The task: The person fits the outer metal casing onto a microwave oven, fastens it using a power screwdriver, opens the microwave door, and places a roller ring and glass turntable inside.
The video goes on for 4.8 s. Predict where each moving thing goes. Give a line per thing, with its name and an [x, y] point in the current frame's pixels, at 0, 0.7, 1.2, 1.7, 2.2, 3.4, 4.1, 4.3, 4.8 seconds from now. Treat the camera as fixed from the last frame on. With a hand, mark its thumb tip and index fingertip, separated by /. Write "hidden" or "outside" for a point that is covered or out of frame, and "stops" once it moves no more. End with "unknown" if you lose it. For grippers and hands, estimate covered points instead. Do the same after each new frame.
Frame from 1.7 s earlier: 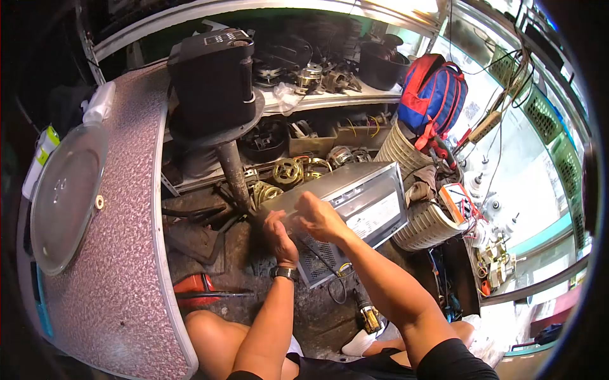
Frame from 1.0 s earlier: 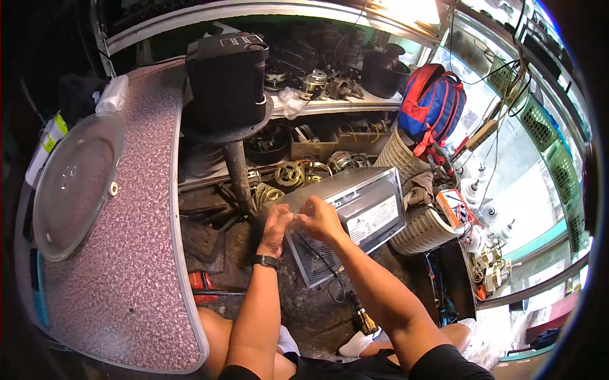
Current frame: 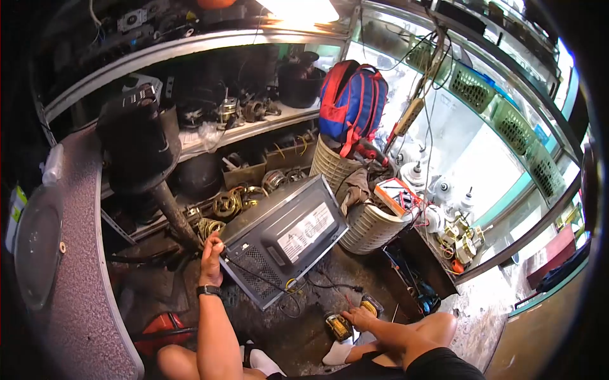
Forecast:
yellow and black power screwdriver: [341, 326] [259, 265] [235, 261] [235, 260] [235, 260] [237, 260] [249, 250] [297, 252] hidden
left hand: [221, 244]/[221, 242] [221, 243]/[221, 241] [221, 243]/[222, 242] [221, 244]/[222, 243] [220, 244]/[221, 242] [208, 239]/[221, 240] [203, 240]/[217, 232] stops
right hand: [351, 322]/[344, 315] [280, 286]/[267, 264] [264, 279]/[254, 264] [261, 276]/[253, 263] [260, 275]/[252, 263] [258, 276]/[255, 263] [263, 279]/[261, 270] [308, 279]/[295, 255] [395, 318]/[397, 310]

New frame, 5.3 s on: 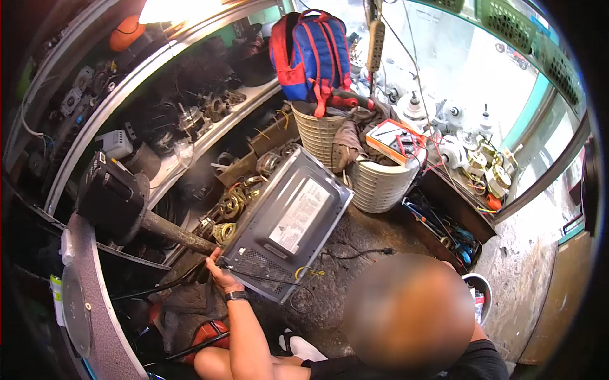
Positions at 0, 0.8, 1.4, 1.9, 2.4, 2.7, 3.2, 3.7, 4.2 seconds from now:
silver microwave oven: [284, 224] [289, 229] [298, 258] [308, 283] [326, 295] [319, 274] [302, 235] [298, 229] [295, 222]
left hand: [205, 259]/[218, 249] [220, 244]/[228, 241] [229, 289]/[229, 291] [243, 314]/[239, 316] [278, 317]/[250, 312] [253, 265]/[223, 252] [238, 219]/[228, 208] [234, 211]/[227, 200] [232, 208]/[225, 200]
right hand: [417, 284]/[418, 276] [303, 272]/[313, 266] [353, 285]/[347, 288] [369, 282]/[354, 296] [382, 284]/[374, 293] [370, 262]/[363, 273] [368, 235]/[365, 248] [402, 259]/[403, 256] [381, 253]/[385, 251]

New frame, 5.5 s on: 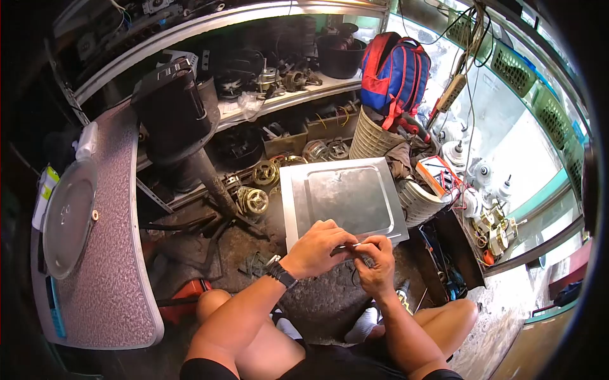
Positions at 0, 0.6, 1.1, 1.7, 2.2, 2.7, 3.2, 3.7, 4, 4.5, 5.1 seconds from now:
yellow and black power screwdriver: [403, 299] [398, 301] [398, 300] [411, 289] [452, 255] [397, 238] [390, 237] [382, 238] [384, 242] [387, 235] [444, 239]
left hand: [346, 254]/[355, 243] [350, 253]/[349, 249] [347, 252]/[350, 247] [347, 252]/[350, 247] [348, 254]/[348, 248] [348, 254]/[348, 248] [347, 254]/[347, 246] [341, 247]/[351, 235] [311, 210]/[314, 192] [306, 208]/[303, 187] [306, 209]/[305, 189]
right hand: [357, 260]/[358, 250] [392, 301]/[399, 293] [391, 319]/[410, 296] [414, 298]/[417, 287] [450, 285]/[440, 258] [409, 263]/[399, 243] [405, 259]/[397, 242] [400, 260]/[389, 239] [403, 265]/[392, 243] [400, 256]/[385, 239] [433, 259]/[414, 236]

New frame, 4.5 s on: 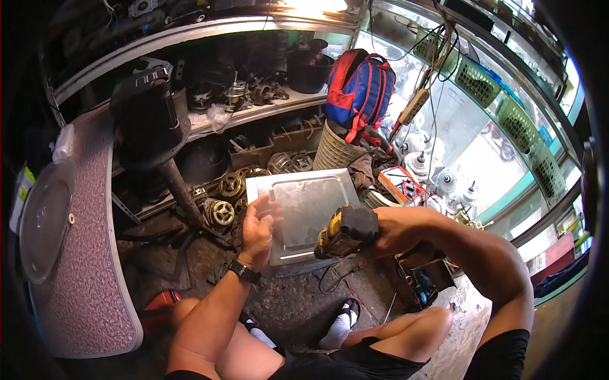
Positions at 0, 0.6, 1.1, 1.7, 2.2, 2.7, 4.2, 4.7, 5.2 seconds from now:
silver microwave oven: [303, 217] [303, 217] [303, 217] [307, 216] [307, 219] [319, 231] [352, 268] [342, 273] [307, 258]
yellow and black power screwdriver: [348, 232] [411, 232] [393, 286] [368, 296] [367, 301] [367, 301] hidden hidden hidden
left hand: [272, 216]/[269, 197] [272, 217]/[271, 198] [263, 217]/[254, 197] [262, 212]/[251, 199] [256, 214]/[246, 203] [282, 236]/[266, 219] [377, 271]/[382, 227] [283, 227]/[279, 226] [261, 206]/[248, 208]
right hand: [364, 257]/[349, 242] [396, 257]/[376, 237] [395, 300]/[390, 284] [374, 303]/[373, 284] [366, 291]/[371, 281] [375, 230]/[364, 233] [426, 268]/[415, 282] [423, 268]/[415, 274] [389, 250]/[378, 262]

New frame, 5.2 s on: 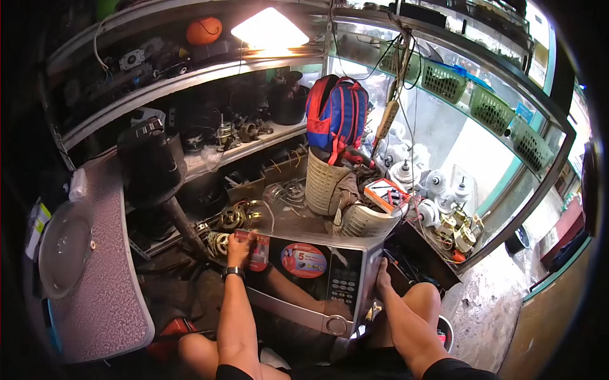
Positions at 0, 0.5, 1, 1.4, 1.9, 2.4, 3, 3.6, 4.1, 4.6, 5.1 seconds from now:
silver microwave oven: [306, 275] [306, 273] [305, 282] [304, 279] [305, 281] [310, 261] [316, 266] [305, 277] [314, 270] stops
left hand: [255, 232]/[245, 235] [336, 247]/[329, 218] [348, 339]/[342, 318] [337, 326]/[340, 312] [320, 320]/[335, 310] [313, 298]/[330, 284] [279, 290]/[269, 279] [173, 276]/[156, 260] [167, 290]/[140, 278] [51, 289]/[34, 278] [42, 268]/[31, 266]
right hand: [383, 258]/[376, 271] [382, 249]/[380, 268] [382, 249]/[377, 268] [384, 254]/[381, 271] [383, 254]/[379, 271] [386, 252]/[374, 266] [388, 254]/[378, 273] [388, 255]/[379, 270] [386, 249]/[373, 251] stops

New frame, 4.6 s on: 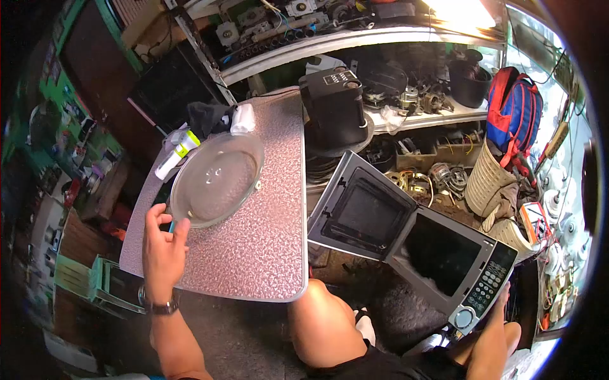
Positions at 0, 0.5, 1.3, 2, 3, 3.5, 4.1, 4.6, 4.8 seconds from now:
silver microwave oven: [447, 264] [443, 263] [433, 268] [433, 271] [430, 281] [425, 285] [435, 285] [451, 278] [451, 278]
glass turntable plate: [217, 180] [227, 172] [239, 177] [304, 232] [414, 285] hidden hidden hidden [421, 288]
roller ring with small wheels: [219, 184] [229, 177] [238, 184] [298, 280] [407, 299] [412, 311] [417, 302] [422, 290] [415, 287]
left hand: [186, 222]/[164, 206] [179, 198]/[161, 191] [199, 196]/[201, 184] [232, 253]/[229, 221] [397, 291]/[382, 269] [416, 281]/[395, 266] [428, 267]/[412, 251] [435, 258]/[415, 237] [427, 258]/[411, 237]
right hand: [507, 279]/[498, 274] [506, 280]/[496, 275] [507, 281]/[496, 291] [506, 284]/[495, 294] [507, 282]/[498, 292] [507, 281]/[499, 288] [514, 265]/[508, 266] [434, 312]/[455, 292] [422, 309]/[426, 301]

